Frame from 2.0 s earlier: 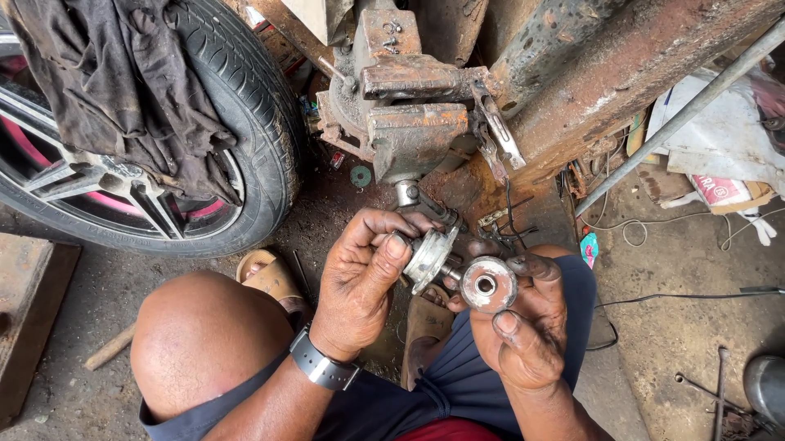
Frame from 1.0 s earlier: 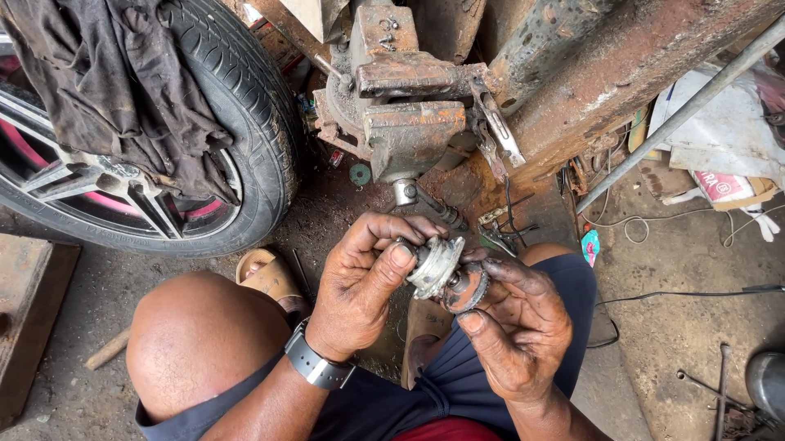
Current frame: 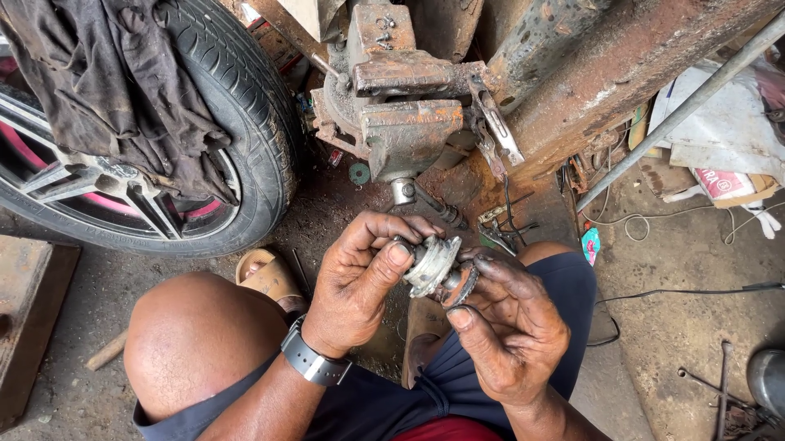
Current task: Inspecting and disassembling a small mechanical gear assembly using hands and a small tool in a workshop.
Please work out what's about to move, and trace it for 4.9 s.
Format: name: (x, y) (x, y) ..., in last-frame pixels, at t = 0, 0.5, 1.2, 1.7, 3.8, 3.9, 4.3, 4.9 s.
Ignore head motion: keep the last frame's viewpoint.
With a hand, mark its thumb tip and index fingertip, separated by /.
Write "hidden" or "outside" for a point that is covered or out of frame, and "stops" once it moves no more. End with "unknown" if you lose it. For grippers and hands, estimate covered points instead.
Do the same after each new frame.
silver bearing housing with spindle: (432, 266) (433, 267) (436, 242) (409, 232) hidden hidden hidden (287, 195)
steel bevel gear: (460, 285) (455, 280) (448, 265) (417, 263) hidden hidden hidden (288, 228)
left hand: (405, 253)/(412, 243) (409, 257)/(414, 244) (424, 268)/(425, 202) (391, 247)/(400, 191) unknown
right hand: (459, 315)/(485, 266) (452, 311)/(477, 263) (440, 288)/(478, 258) (423, 280)/(444, 261) (533, 276)/(533, 275) (530, 257)/(530, 256) (505, 237)/(506, 241) (540, 261)/(547, 256)

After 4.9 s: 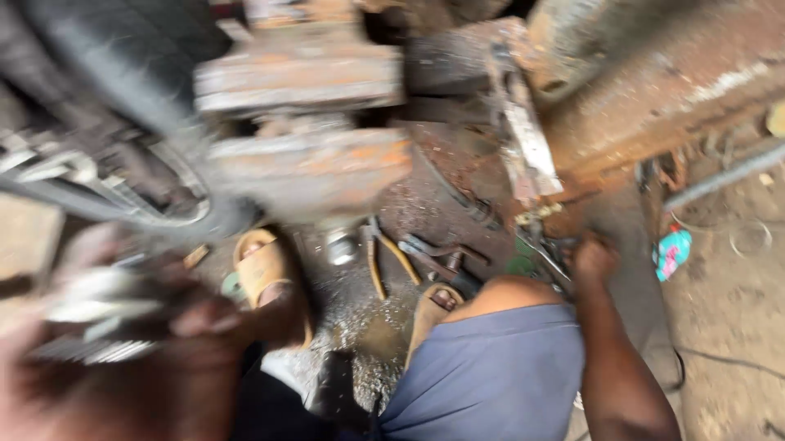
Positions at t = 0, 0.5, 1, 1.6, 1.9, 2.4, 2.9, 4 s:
silver bearing housing with spindle: (104, 294) (231, 341) (165, 401) (204, 415) (210, 426) outside outside outside
steel bevel gear: (104, 349) (221, 379) outside outside outside outside outside outside
small thin screwdriver: hidden (695, 359) outside outside outside outside outside outside
left hand: (55, 327)/(120, 257) (165, 349)/(229, 286) (95, 430)/(174, 337) outside/(214, 345) outside/(222, 361) outside/(213, 405) outside/(221, 406) outside/(237, 407)
right hand: (572, 241)/(582, 235) (676, 396)/(646, 352) outside outside outside outside outside outside

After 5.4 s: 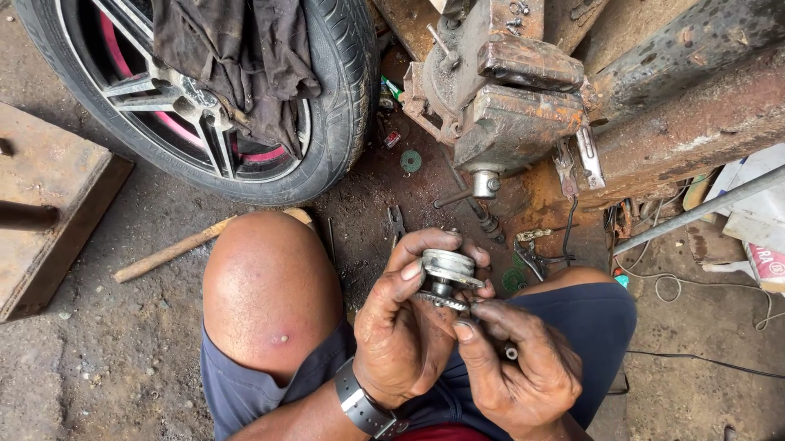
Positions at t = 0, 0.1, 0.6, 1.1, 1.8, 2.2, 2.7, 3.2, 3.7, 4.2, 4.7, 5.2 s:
silver bearing housing with spindle: (450, 267) (448, 269) (452, 270) (450, 270) (449, 269) (448, 268) (446, 267) (442, 265) (440, 265) (464, 270) (466, 278) (462, 280)
steel bevel gear: (442, 300) (442, 304) (446, 304) (439, 308) (435, 304) (437, 306) (436, 305) (432, 301) (428, 301) (453, 306) stops
small thin screwdriver: (505, 347) (503, 346) (498, 363) (504, 362) (548, 362) (508, 346) (492, 342) (486, 333) (483, 335) (512, 342) (518, 353) (518, 356)
left hand: (416, 276)/(451, 248) (414, 281)/(448, 252) (420, 276)/(449, 254) (420, 276)/(450, 253) (419, 269)/(449, 250) (419, 271)/(450, 252) (417, 269)/(448, 253) (416, 270)/(448, 251) (409, 264)/(446, 250) (452, 331)/(474, 247) (460, 341)/(478, 257) (458, 333)/(471, 264)
right hand: (468, 320)/(483, 307) (464, 318)/(481, 306) (469, 323)/(483, 308) (470, 335)/(490, 312) (523, 373)/(529, 346) (487, 343)/(490, 331) (469, 332)/(469, 323) (466, 325)/(462, 318) (465, 330)/(461, 320) (488, 330)/(488, 326) (494, 342)/(493, 338) (494, 347)/(490, 341)

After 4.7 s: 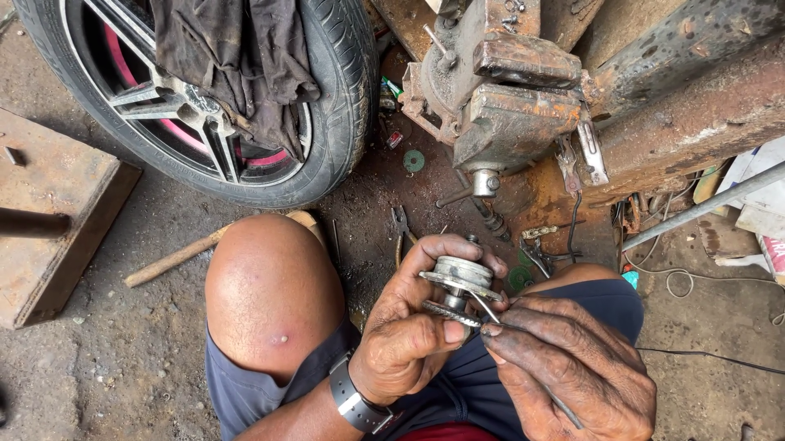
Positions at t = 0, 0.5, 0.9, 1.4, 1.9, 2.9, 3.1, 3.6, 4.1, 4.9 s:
silver bearing housing with spindle: (462, 276) (459, 278) (453, 271) (470, 285) (477, 247) (468, 240) (468, 241) (481, 251) (482, 258) (477, 264)
steel bevel gear: (451, 314) (451, 310) (448, 300) (471, 307) (485, 260) (482, 249) (485, 250) (498, 258) (503, 261) (493, 267)
small thin screwdriver: (515, 350) (516, 353) (556, 367) (535, 319) (538, 270) (519, 306) (520, 302) (538, 297) (548, 301) (553, 310)
left hand: (457, 338)/(475, 254) (455, 331)/(468, 261) (449, 321)/(456, 256) (471, 327)/(475, 273) (465, 263)/(478, 226) (459, 267)/(461, 222) (463, 272)/(461, 222) (476, 274)/(469, 227) (456, 254)/(471, 243) (457, 262)/(469, 248)
right hand: (492, 339)/(491, 335) (490, 344)/(487, 339) (545, 387)/(543, 356) (491, 313)/(512, 286) (500, 267)/(508, 245) (488, 270)/(498, 260) (488, 266)/(499, 260) (509, 269)/(516, 261) (518, 270)/(527, 257) (511, 283)/(521, 258)

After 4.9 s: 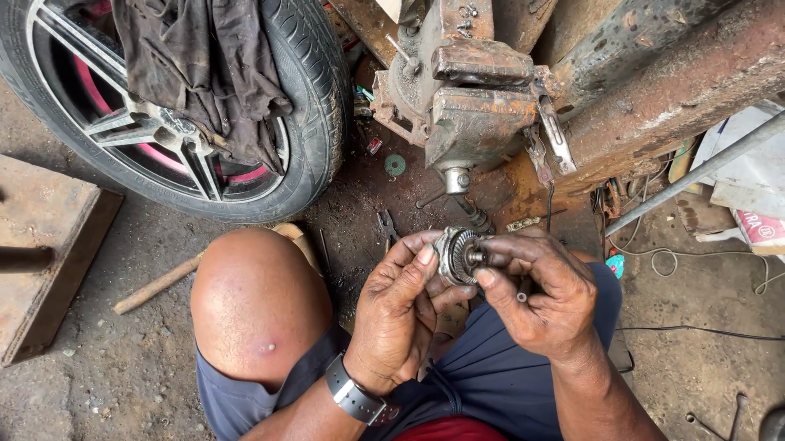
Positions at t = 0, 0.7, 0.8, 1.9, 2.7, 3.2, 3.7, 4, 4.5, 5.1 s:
silver bearing housing with spindle: (450, 255) (453, 269) (451, 269) (447, 266) (444, 268) (443, 273) (438, 278) (436, 280) (437, 283) (439, 286)
steel bevel gear: (465, 256) (476, 276) (473, 274) (470, 271) (464, 273) (459, 282) (453, 287) (449, 289) (447, 299) (448, 303)
small thin screwdriver: (522, 292) (523, 303) (519, 303) (508, 283) (500, 296) (499, 304) (494, 312) (492, 314) (493, 327) (497, 331)
left hand: (430, 254)/(442, 240) (430, 263)/(442, 264) (426, 262)/(440, 261) (423, 261)/(433, 263) (421, 260)/(432, 261) (422, 259)/(437, 262) (427, 261)/(440, 267) (439, 271)/(447, 272) (438, 277)/(447, 265) (425, 266)/(444, 267)
right hand: (482, 270)/(490, 245) (478, 311)/(491, 243) (478, 309)/(487, 242) (451, 310)/(494, 252) (450, 313)/(488, 242) (446, 324)/(485, 249) (439, 324)/(480, 258) (440, 329)/(478, 261) (441, 335)/(482, 270) (447, 333)/(482, 280)

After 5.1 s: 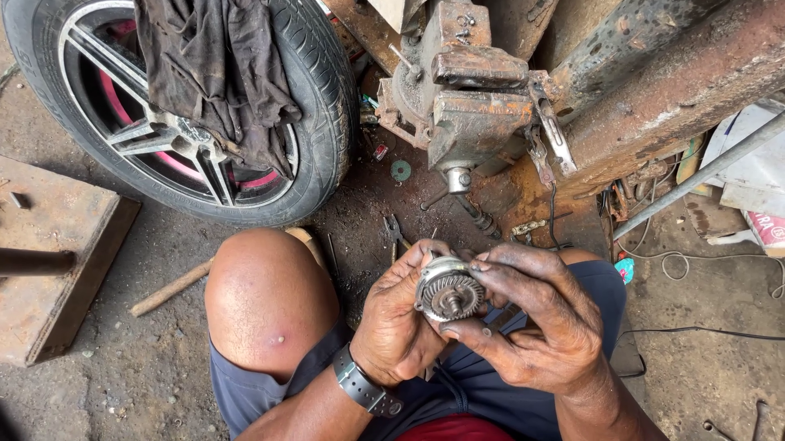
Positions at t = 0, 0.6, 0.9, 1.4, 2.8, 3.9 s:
silver bearing housing with spindle: (443, 282) (438, 257) (445, 254) (502, 201) (526, 55) (526, 56)
steel bevel gear: (451, 296) (454, 261) (463, 255) (525, 198) (541, 43) (542, 43)
small thin screwdriver: (498, 322) (489, 280) (501, 268) hidden hidden hidden
metal vise handle: (435, 200) (435, 200) (435, 200) hidden (406, 194) (443, 191)
left hand: (429, 262)/(448, 264) (417, 246)/(427, 249) (421, 251)/(431, 251) (476, 208)/(484, 205) (439, 216)/(420, 191) (458, 215)/(469, 210)
right hand: (450, 325)/(483, 274) (468, 269)/(472, 258) (479, 262)/(482, 251) (545, 199)/(539, 188) (550, 34)/(553, 36) (554, 31)/(550, 25)

